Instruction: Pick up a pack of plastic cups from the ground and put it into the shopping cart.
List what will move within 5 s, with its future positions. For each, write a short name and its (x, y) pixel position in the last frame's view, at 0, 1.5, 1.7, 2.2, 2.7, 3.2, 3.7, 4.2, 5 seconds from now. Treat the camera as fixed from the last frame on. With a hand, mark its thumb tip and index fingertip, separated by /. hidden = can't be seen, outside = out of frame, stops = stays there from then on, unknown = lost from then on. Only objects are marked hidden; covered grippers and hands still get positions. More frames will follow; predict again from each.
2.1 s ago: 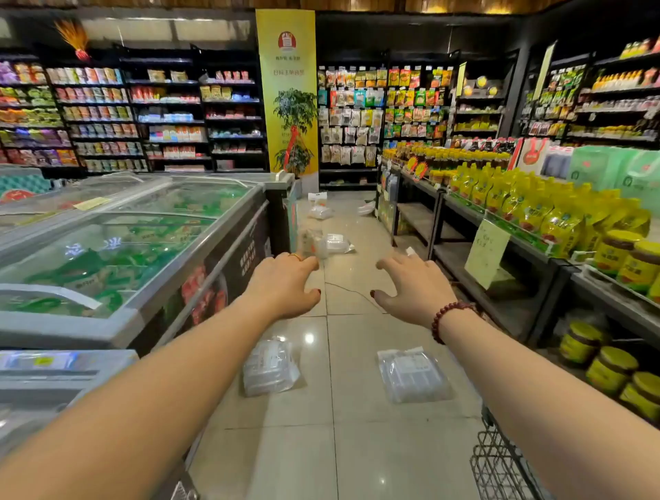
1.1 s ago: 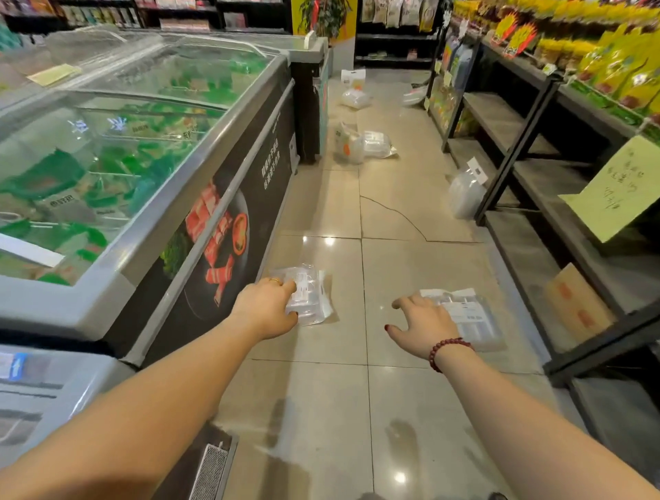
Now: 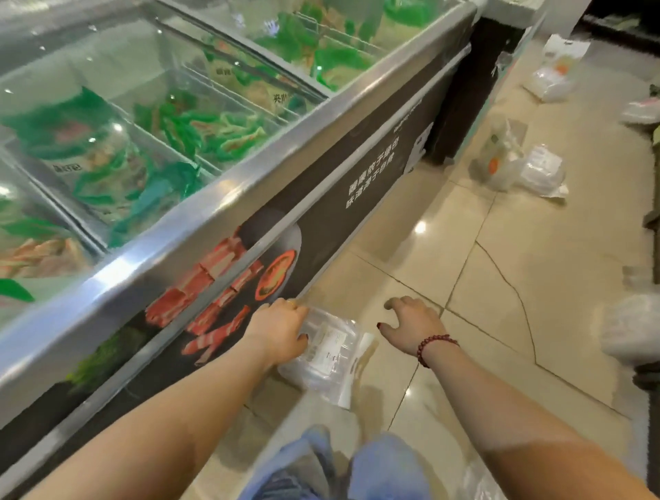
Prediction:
clear pack of plastic cups: (325, 354) (324, 347) (323, 349) (326, 354) (324, 388) outside hidden hidden hidden
left hand: (305, 331)/(301, 314) (314, 362)/(302, 380) (309, 363)/(297, 381) (313, 367)/(303, 383) (317, 437)/(305, 456) outside unknown
right hand: (379, 321)/(385, 302) (332, 317)/(333, 309) (326, 323)/(329, 309) (327, 325)/(326, 310) (325, 342)/(322, 331) outside unknown

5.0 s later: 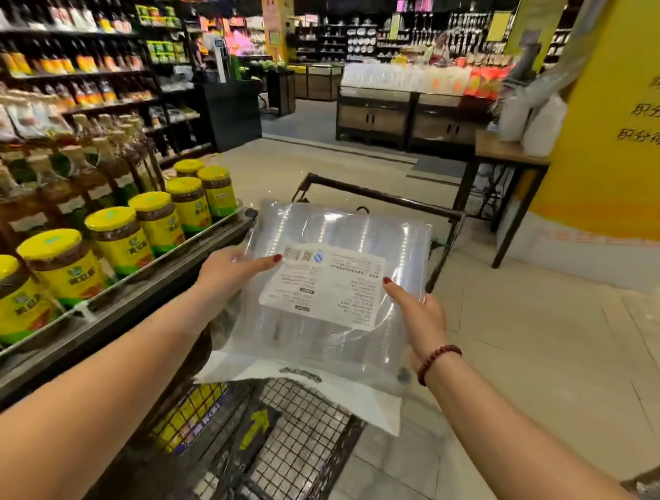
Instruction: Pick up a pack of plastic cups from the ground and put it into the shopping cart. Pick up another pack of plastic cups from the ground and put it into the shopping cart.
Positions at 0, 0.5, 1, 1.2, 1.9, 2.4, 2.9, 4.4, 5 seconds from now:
clear pack of plastic cups: (325, 294) (321, 296) (312, 330) (302, 342) (301, 345) (292, 351) stops
left hand: (281, 254)/(260, 267) (296, 275)/(281, 273) (292, 310)/(279, 306) (281, 322)/(268, 319) (275, 328)/(268, 322) (262, 332)/(262, 318) (73, 466)/(61, 432) unknown
right hand: (386, 275)/(416, 282) (354, 296)/(373, 311) (333, 329)/(352, 354) (326, 340)/(341, 364) (322, 345)/(343, 364) (288, 324)/(298, 310) (134, 401)/(134, 361) unknown

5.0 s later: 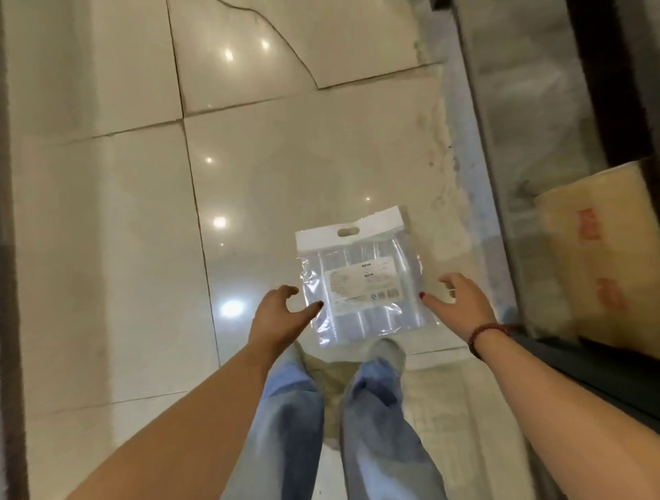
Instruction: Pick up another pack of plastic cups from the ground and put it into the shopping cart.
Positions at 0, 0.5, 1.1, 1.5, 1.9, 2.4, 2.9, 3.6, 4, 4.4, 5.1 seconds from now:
clear pack of plastic cups: (362, 283) (363, 284) (373, 258) (447, 192) hidden hidden hidden hidden hidden outside outside
left hand: (321, 302)/(296, 288) (336, 290)/(306, 286) (342, 263)/(314, 253) (337, 179)/(291, 132) unknown
right hand: (418, 297)/(437, 281) (395, 274)/(413, 268) (420, 249)/(433, 253) (573, 260)/(572, 224) unknown

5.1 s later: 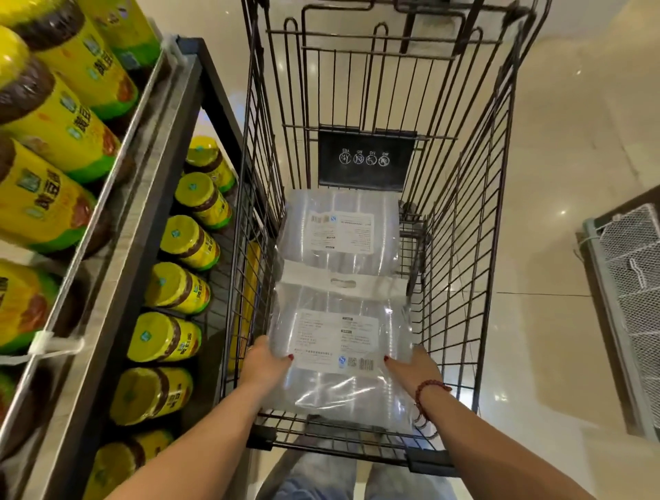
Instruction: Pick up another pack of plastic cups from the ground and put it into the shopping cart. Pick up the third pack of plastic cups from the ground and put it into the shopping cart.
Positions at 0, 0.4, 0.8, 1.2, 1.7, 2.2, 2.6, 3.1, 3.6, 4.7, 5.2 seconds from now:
left hand: (291, 358)/(279, 345) (334, 278)/(332, 238) (324, 258)/(319, 216) (305, 444)/(267, 413) outside unknown
right hand: (381, 357)/(402, 350) (385, 281)/(398, 250) (382, 240)/(382, 196) (352, 369)/(327, 317) outside unknown

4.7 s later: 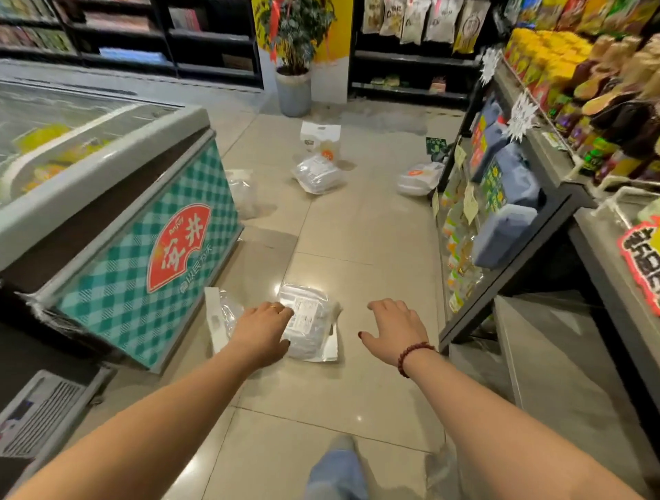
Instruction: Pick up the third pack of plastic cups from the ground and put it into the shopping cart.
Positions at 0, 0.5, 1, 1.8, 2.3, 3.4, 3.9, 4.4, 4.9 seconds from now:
clear pack of plastic cups: (305, 321) (305, 321) (305, 321) (305, 321) (304, 317) (234, 242) (93, 237) outside hidden
left hand: (290, 336)/(291, 310) (277, 241)/(269, 227) (277, 255)/(262, 256) (294, 327)/(279, 346) (296, 324)/(286, 336) (223, 259)/(190, 282) (63, 278)/outside unknown
right hand: (360, 328)/(367, 303) (331, 224)/(330, 212) (311, 218)/(305, 215) (300, 292)/(302, 285) (299, 297)/(300, 294) (235, 203)/(230, 204) (88, 178)/(88, 173) outside unknown

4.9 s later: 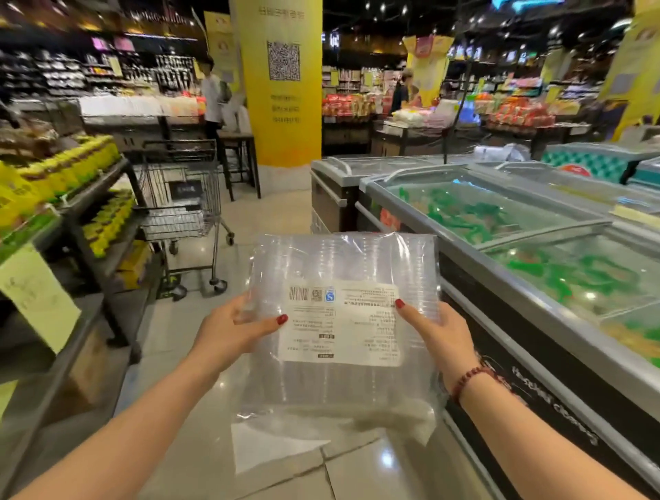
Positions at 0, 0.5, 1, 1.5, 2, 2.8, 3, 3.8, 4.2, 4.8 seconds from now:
clear pack of plastic cups: (340, 327) (233, 231) (207, 185) (173, 164) (166, 152) (161, 149) (162, 156) (168, 183) (166, 176) (161, 159)
left hand: (287, 317)/(270, 290) (198, 237)/(188, 228) (182, 190)/(171, 190) (152, 170)/(142, 169) (151, 152)/(139, 156) (149, 152)/(142, 154) (152, 160)/(144, 163) (158, 190)/(152, 189) (160, 185)/(156, 184) (198, 153)/(203, 149)
right hand: (394, 302)/(403, 302) (270, 219)/(282, 220) (231, 179)/(239, 185) (194, 158)/(203, 166) (186, 153)/(191, 156) (178, 150)/(186, 156) (178, 156)/(186, 163) (180, 185)/(192, 190) (183, 181)/(189, 182) (209, 157)/(217, 152)

